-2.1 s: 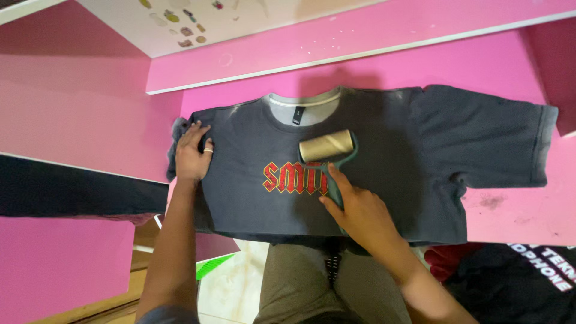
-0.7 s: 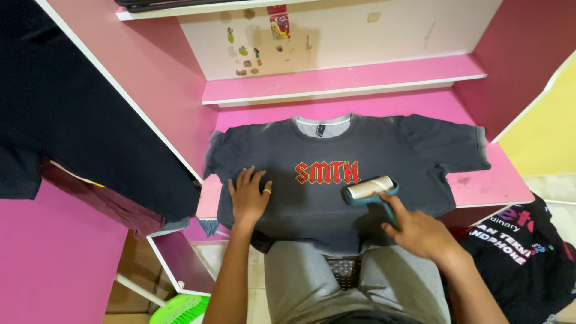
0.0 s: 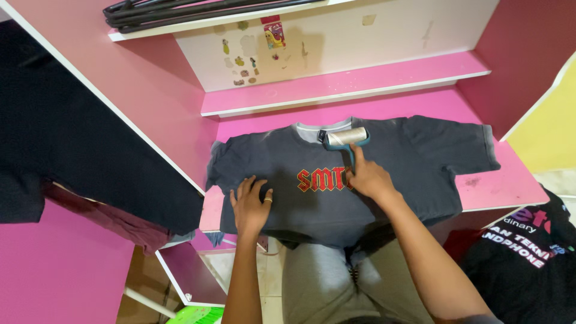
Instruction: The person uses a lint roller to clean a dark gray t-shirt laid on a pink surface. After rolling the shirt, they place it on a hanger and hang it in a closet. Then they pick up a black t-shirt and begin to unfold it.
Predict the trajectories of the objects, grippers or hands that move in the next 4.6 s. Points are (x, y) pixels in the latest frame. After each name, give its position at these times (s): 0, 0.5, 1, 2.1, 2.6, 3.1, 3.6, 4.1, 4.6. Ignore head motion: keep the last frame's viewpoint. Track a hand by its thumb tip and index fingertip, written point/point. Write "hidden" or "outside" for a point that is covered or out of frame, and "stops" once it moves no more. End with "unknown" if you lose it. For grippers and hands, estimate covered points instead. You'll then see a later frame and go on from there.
teal lint roller: (348, 144) (421, 212) (416, 127) (451, 93) (452, 97) (447, 96) stops
black plastic hanger: hidden hidden hidden outside outside (337, 131) (363, 203) (408, 167) (364, 136)
left hand: (269, 193)/(263, 182) (271, 194)/(264, 184) (270, 196)/(263, 186) (246, 10)/outside outside (327, 200)/(327, 198) (356, 245)/(356, 242) (298, 135)/(296, 124) (295, 130)/(292, 126)
right hand: (348, 172)/(355, 144) (434, 248)/(433, 210) (419, 151)/(426, 127) (465, 128)/(461, 113) (458, 130)/(463, 115) (471, 131)/(466, 110) (404, 243)/(396, 220) (449, 209)/(445, 186) (407, 153)/(397, 137)

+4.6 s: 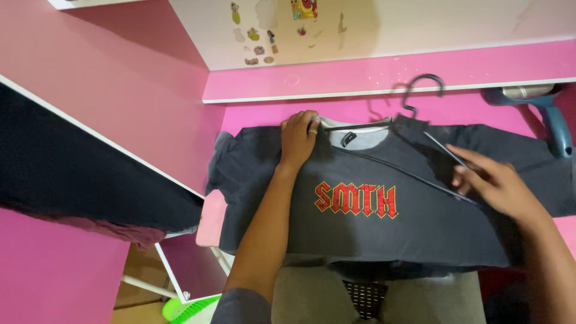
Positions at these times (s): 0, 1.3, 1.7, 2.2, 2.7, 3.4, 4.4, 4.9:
dark gray SMTH t-shirt: (356, 200) (359, 194) (361, 194) (363, 194) (352, 198) outside outside (1, 185)
black plastic hanger: (405, 140) (320, 110) (317, 107) (320, 109) (338, 122) (200, 104) outside outside
left hand: (318, 121)/(315, 116) (307, 115)/(299, 112) (305, 114)/(298, 111) (308, 115)/(301, 112) (327, 127)/(318, 122) (92, 232)/(106, 210) outside outside
right hand: (460, 171)/(450, 147) (407, 152)/(402, 136) (418, 154)/(416, 144) (426, 150)/(425, 144) (393, 144)/(386, 134) (350, 108)/(351, 94) (420, 162)/(429, 141) (421, 160)/(427, 140)

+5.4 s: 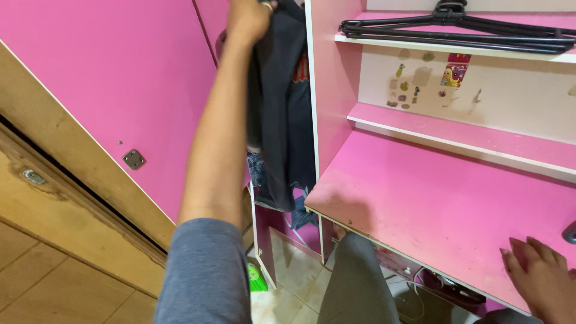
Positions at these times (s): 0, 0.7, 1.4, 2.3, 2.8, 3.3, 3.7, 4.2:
dark gray SMTH t-shirt: (277, 99) (279, 110) (344, 187) stops
left hand: (276, 2)/(265, 1) (246, 137)/(244, 134) (365, 207)/(371, 195) (373, 224)/(374, 213) (372, 224)/(373, 213) (416, 270)/(419, 263) outside (414, 303)/(422, 302)
right hand: (503, 252)/(515, 239) (505, 253)/(516, 245) (515, 275)/(517, 265) outside outside outside outside outside

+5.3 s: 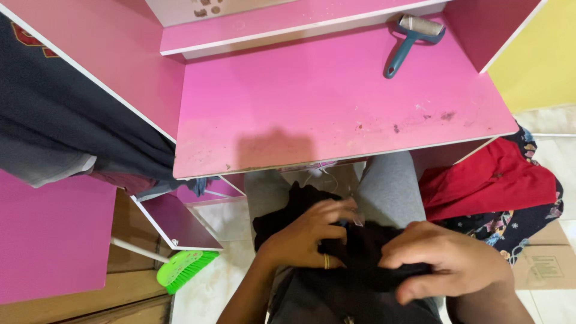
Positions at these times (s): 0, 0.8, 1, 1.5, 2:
black printed t-shirt: (360, 252) (350, 212) (356, 210) (401, 199) (402, 191)
left hand: (337, 265)/(338, 241) (275, 235)/(257, 216) (270, 236)/(254, 212) (335, 213)/(332, 206) (268, 192)/(279, 175)
right hand: (409, 300)/(399, 272) (454, 203)/(442, 165) (468, 190)/(458, 162) (489, 168)/(497, 162) (517, 155)/(525, 135)

